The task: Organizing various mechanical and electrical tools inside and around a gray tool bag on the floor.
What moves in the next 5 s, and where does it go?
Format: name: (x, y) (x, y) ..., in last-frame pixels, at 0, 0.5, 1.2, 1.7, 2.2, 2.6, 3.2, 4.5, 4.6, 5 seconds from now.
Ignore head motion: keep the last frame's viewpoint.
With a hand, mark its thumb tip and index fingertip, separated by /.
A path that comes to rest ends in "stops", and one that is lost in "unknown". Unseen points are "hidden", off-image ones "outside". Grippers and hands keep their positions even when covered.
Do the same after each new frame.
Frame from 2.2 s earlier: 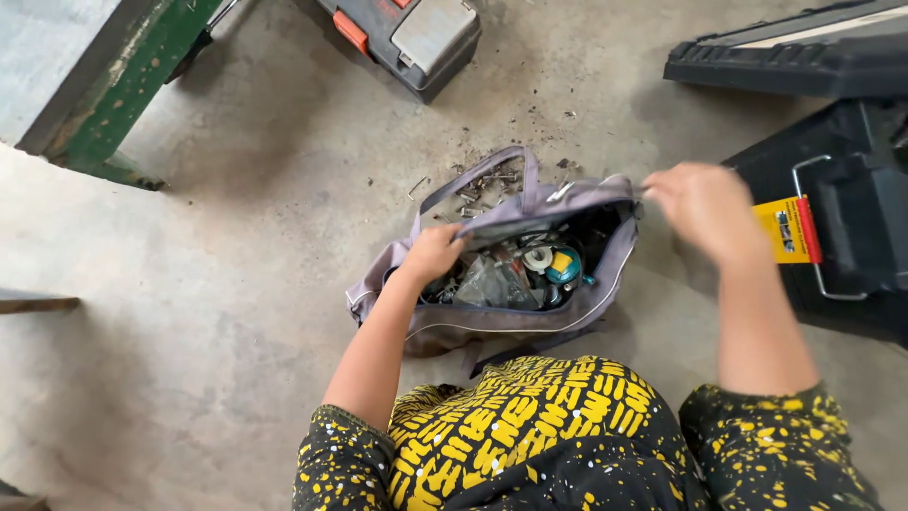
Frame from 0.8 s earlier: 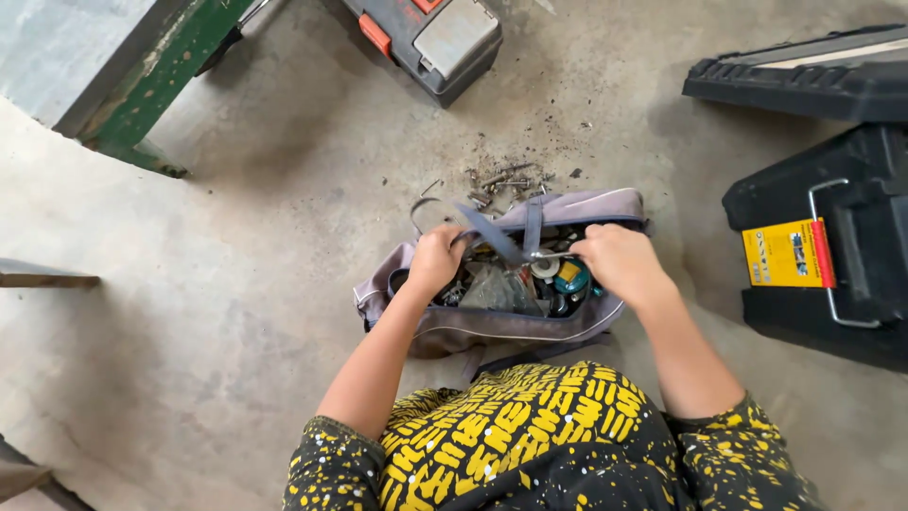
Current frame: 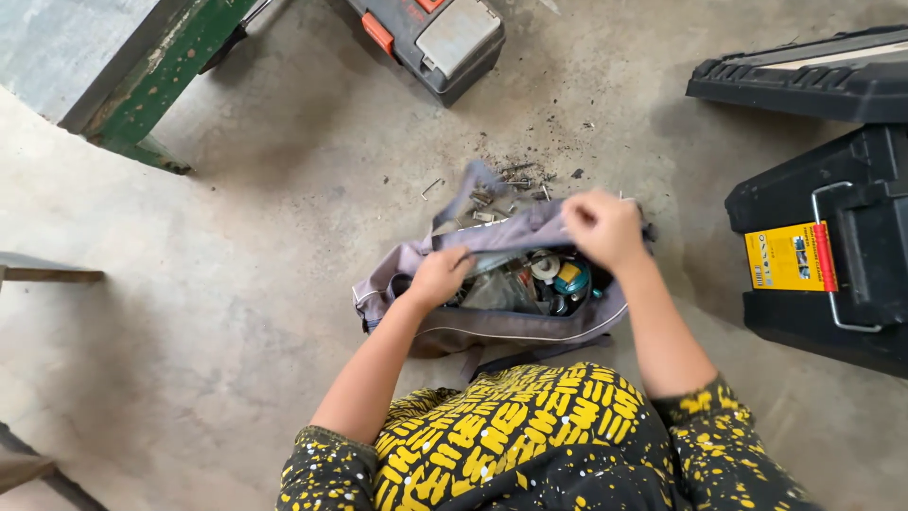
gray tool bag: (499, 280) (513, 288) (502, 284) (363, 271) (310, 271) (309, 294) stops
handful of metal sockets and bits: (486, 195) (486, 195) (486, 195) (486, 195) (486, 195) (486, 195) (521, 212) (350, 211) hidden hidden
left hand: (472, 260)/(467, 261) (480, 344)/(473, 286) (452, 304)/(432, 288) (326, 324)/(297, 327) (331, 368)/(318, 345) (451, 246)/(436, 210) (492, 238)/(505, 214) (343, 214)/(342, 203) (345, 224)/(326, 196) (430, 190)/(435, 176)
right hand: (560, 219)/(561, 213) (594, 228)/(612, 189) (611, 237)/(614, 229) (412, 166)/(410, 155) (345, 176)/(348, 144) (491, 186)/(494, 166) (533, 245)/(532, 221) (362, 221)/(356, 198) (351, 219)/(346, 180) (488, 168)/(483, 157)

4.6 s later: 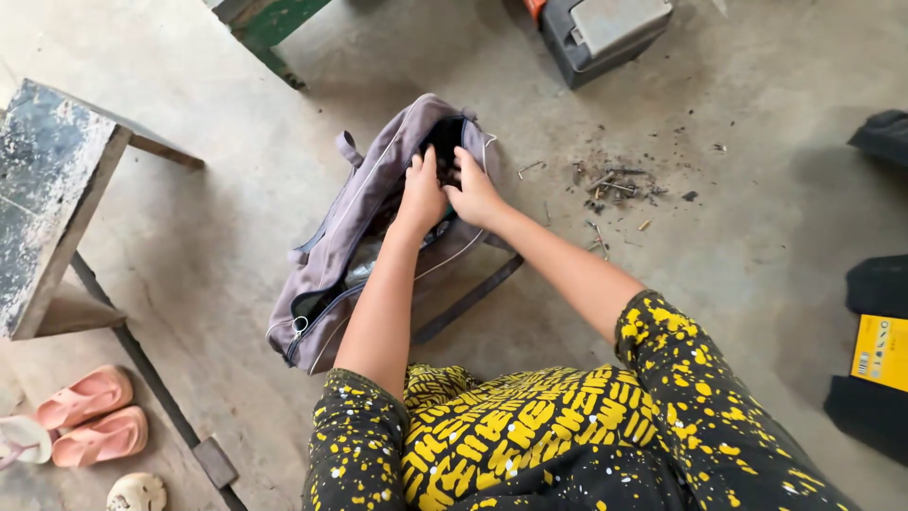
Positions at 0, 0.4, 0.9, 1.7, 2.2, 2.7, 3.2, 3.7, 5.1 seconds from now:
bunch of hex keys and screws: (614, 183) (614, 193) (614, 205) (608, 220) (607, 200) (430, 173) hidden hidden hidden
thin hex key: (531, 168) hidden hidden hidden (562, 222) (416, 177) hidden hidden hidden
left hand: (440, 188)/(431, 156) (537, 180)/(547, 168) (557, 221)/(566, 205) (552, 230)/(549, 221) (568, 218)/(573, 218) (414, 175)/(414, 165) (513, 230)/(520, 223) (514, 237)/(516, 233) (468, 186)/(462, 166)
right hand: (447, 185)/(456, 146) (598, 174)/(597, 162) (610, 224)/(599, 208) (606, 224)/(614, 211) (598, 201)/(606, 194) (426, 177)/(431, 166) (560, 209)/(548, 197) (589, 177)/(587, 173) (633, 180)/(635, 172)

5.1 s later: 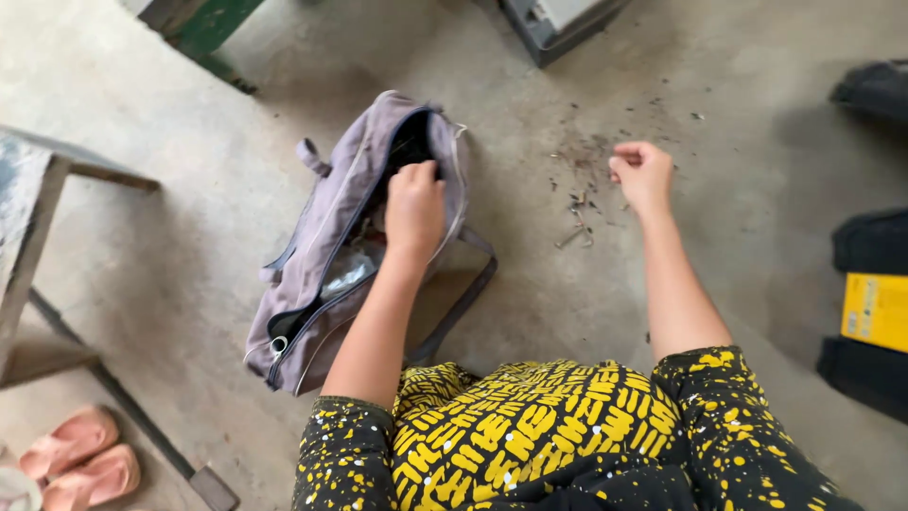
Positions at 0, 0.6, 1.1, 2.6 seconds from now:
long metal bolt: (569, 237) (570, 224) (571, 200) hidden
left hand: (441, 185)/(433, 164) (562, 242)/(566, 228) (581, 228)/(597, 212) (423, 196)/(410, 181)
right hand: (613, 159)/(615, 151) (660, 181)/(664, 171) (635, 212)/(634, 208) (429, 191)/(427, 178)

